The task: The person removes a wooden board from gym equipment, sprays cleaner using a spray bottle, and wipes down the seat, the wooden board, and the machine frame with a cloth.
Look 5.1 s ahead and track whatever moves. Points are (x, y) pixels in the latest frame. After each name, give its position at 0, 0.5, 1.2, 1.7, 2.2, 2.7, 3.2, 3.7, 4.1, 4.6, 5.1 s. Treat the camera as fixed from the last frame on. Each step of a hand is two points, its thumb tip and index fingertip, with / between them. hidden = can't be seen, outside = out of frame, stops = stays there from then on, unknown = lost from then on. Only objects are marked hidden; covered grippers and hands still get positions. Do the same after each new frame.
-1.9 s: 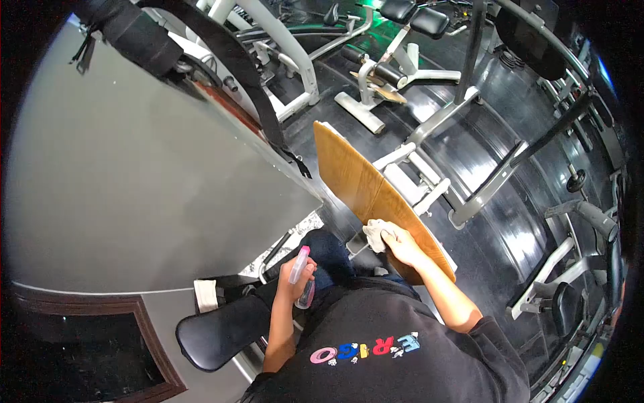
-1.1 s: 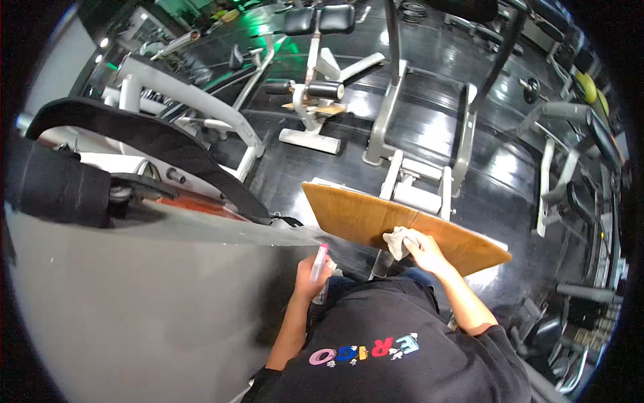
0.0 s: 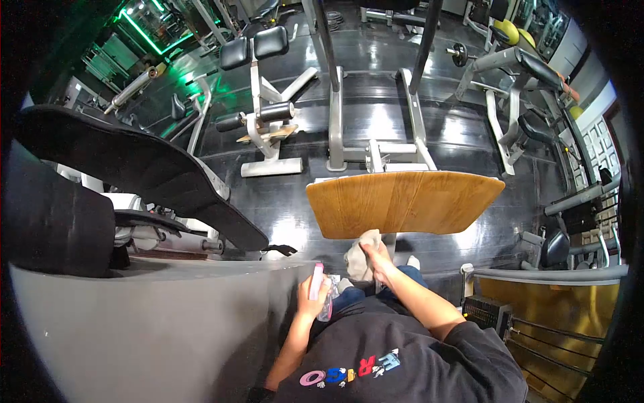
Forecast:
clear spray bottle with pink nozzle: (320, 292) (311, 304) (307, 306) (302, 309) (303, 300) (299, 300) (296, 311) (299, 309) (298, 315) (307, 297) (304, 308)
off-white cleaning cloth: (361, 256) (345, 210) (350, 219) (336, 193) (319, 208) (315, 206) (324, 216) (320, 228) (327, 231) (317, 189) (347, 250)
left hand: (328, 279)/(326, 281) (321, 295)/(318, 295) (316, 297)/(315, 298) (309, 298)/(309, 301) (310, 290)/(309, 293) (305, 290)/(305, 292) (301, 300)/(302, 302) (305, 299)/(305, 300) (304, 305)/(303, 305) (316, 288)/(314, 290) (312, 297)/(311, 298)
right hand: (363, 244)/(363, 237) (352, 206)/(360, 196) (356, 231)/(345, 219) (340, 201)/(339, 183) (325, 220)/(321, 206) (322, 215)/(317, 206) (330, 226)/(325, 214) (329, 235)/(319, 227) (332, 236)/(329, 230) (326, 201)/(320, 188) (350, 244)/(348, 240)

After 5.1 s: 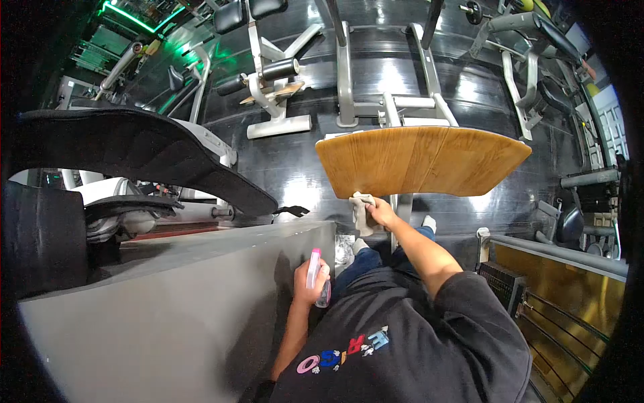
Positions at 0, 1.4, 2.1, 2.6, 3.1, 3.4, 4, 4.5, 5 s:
clear spray bottle with pink nozzle: (318, 279) (326, 266) (318, 274) (329, 265) (328, 265) (330, 262) (326, 279) (346, 256) (384, 225)
off-white cleaning cloth: (362, 212) (366, 173) (360, 199) (401, 172) (353, 176) (357, 215) (342, 232) (405, 209) (428, 232)
left hand: (326, 267)/(325, 268) (334, 252)/(334, 255) (327, 261)/(326, 264) (338, 254)/(338, 254) (336, 251)/(336, 250) (335, 249)/(336, 245) (308, 269)/(330, 261) (349, 233)/(355, 234) (391, 205)/(390, 209)
right hand: (366, 205)/(364, 201) (374, 188)/(365, 170) (367, 208)/(357, 198) (417, 166)/(416, 153) (363, 190)/(351, 177) (359, 200)/(351, 194) (349, 230)/(349, 192) (413, 197)/(408, 197) (438, 219)/(428, 219)

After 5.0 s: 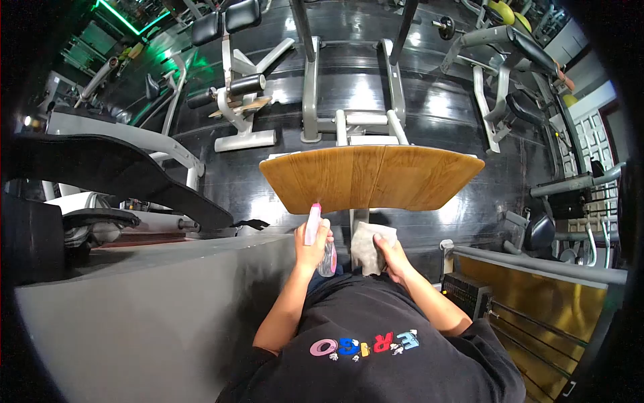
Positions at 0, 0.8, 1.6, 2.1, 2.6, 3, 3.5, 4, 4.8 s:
clear spray bottle with pink nozzle: (321, 241) (269, 266) (273, 269) (277, 265) (300, 244) (319, 236) (303, 240) (306, 243) (304, 253)
off-white cleaning cloth: (369, 247) (329, 194) (324, 197) (346, 204) (359, 209) (364, 225) (343, 188) (362, 173) (367, 218)
left hand: (327, 222)/(328, 226) (276, 253)/(275, 257) (280, 258)/(280, 261) (286, 256)/(285, 258) (312, 231)/(310, 235) (333, 221)/(332, 221) (314, 225)/(314, 228) (320, 231)/(317, 234) (315, 240)/(317, 243)
right hand: (378, 235)/(370, 234) (332, 203)/(320, 192) (321, 207)/(313, 200) (355, 201)/(354, 197) (365, 207)/(366, 196) (368, 222)/(371, 212) (343, 200)/(336, 189) (370, 169)/(379, 159) (369, 221)/(366, 215)

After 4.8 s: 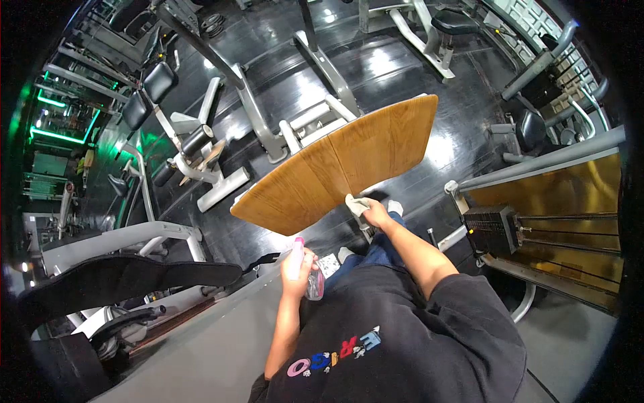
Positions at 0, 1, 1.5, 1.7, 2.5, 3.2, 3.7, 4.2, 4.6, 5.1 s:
clear spray bottle with pink nozzle: (306, 271) (331, 249) (314, 270) (318, 269) (338, 240) (374, 202) (359, 227) (351, 237) (340, 251) (340, 258)
off-white cleaning cloth: (356, 206) (362, 146) (377, 192) (401, 177) (361, 184) (409, 185) (416, 170) (392, 127) (377, 177) (348, 163)
left hand: (309, 254)/(313, 256) (341, 235)/(339, 240) (322, 257)/(321, 259) (327, 256)/(326, 257) (347, 222)/(346, 223) (391, 185)/(383, 182) (375, 218)/(362, 223) (368, 226)/(358, 231) (355, 239)/(345, 243) (353, 248)/(347, 250)
right hand: (359, 208)/(355, 203) (367, 138)/(369, 133) (381, 194)/(376, 189) (406, 170)/(402, 165) (365, 193)/(355, 182) (414, 184)/(410, 178) (422, 164)/(420, 156) (396, 123)/(398, 116) (381, 184)/(377, 173) (353, 177)/(342, 171)

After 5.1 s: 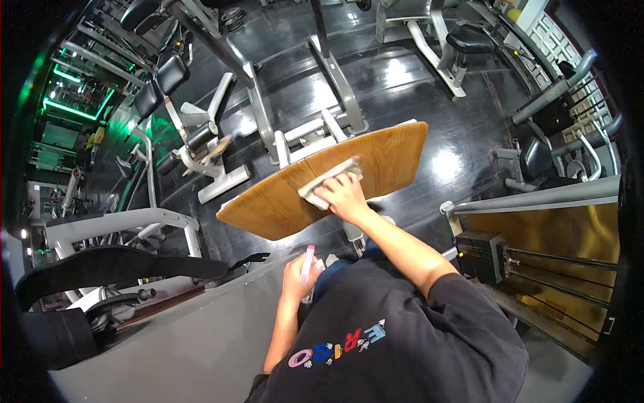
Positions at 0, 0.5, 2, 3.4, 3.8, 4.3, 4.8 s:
clear spray bottle with pink nozzle: (308, 272) (305, 278) (356, 221) (349, 230) (335, 233) (329, 233) (384, 197)
off-white cleaning cloth: (326, 184) (402, 185) (405, 155) (400, 173) (382, 151) (393, 185) (454, 100)
left hand: (321, 265)/(315, 266) (319, 271)/(314, 272) (374, 221)/(363, 219) (366, 229)/(359, 222) (347, 229)/(343, 218) (342, 230)/(340, 223) (396, 197)/(394, 185)
right hand: (330, 198)/(320, 192) (407, 192)/(402, 183) (411, 153)/(415, 147) (411, 169)/(413, 167) (375, 167)/(376, 155) (402, 178)/(400, 173) (469, 102)/(466, 94)

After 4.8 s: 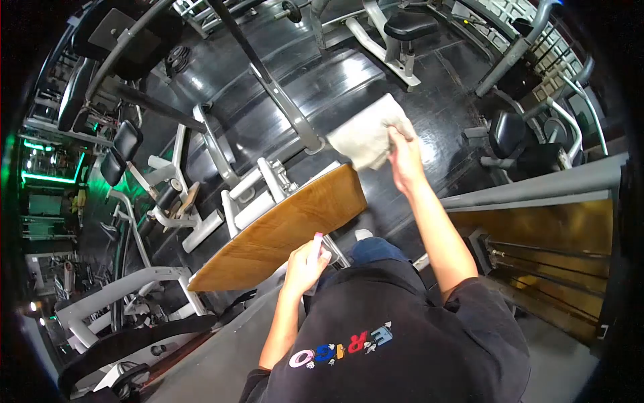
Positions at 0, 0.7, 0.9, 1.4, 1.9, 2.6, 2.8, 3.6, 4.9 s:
clear spray bottle with pink nozzle: (315, 257) (325, 268) (313, 280) (309, 262) (320, 274) (294, 270) (291, 264) (275, 242) (278, 210)
off-white cleaning cloth: (370, 133) (347, 227) (317, 239) (361, 152) (295, 180) (292, 177) (291, 177) (293, 177) (313, 113)
left hand: (327, 254)/(324, 241) (338, 260)/(328, 268) (324, 269)/(317, 274) (321, 253)/(315, 256) (330, 267)/(325, 270) (302, 257)/(299, 263) (298, 251)/(296, 256) (260, 237)/(274, 230) (264, 197)/(271, 199)
right hand: (390, 129)/(386, 120) (347, 220)/(349, 215) (321, 234)/(319, 227) (375, 144)/(368, 138) (306, 186)/(300, 175) (300, 181)/(296, 172) (301, 183)/(295, 172) (307, 186)/(298, 174) (305, 106)/(308, 110)

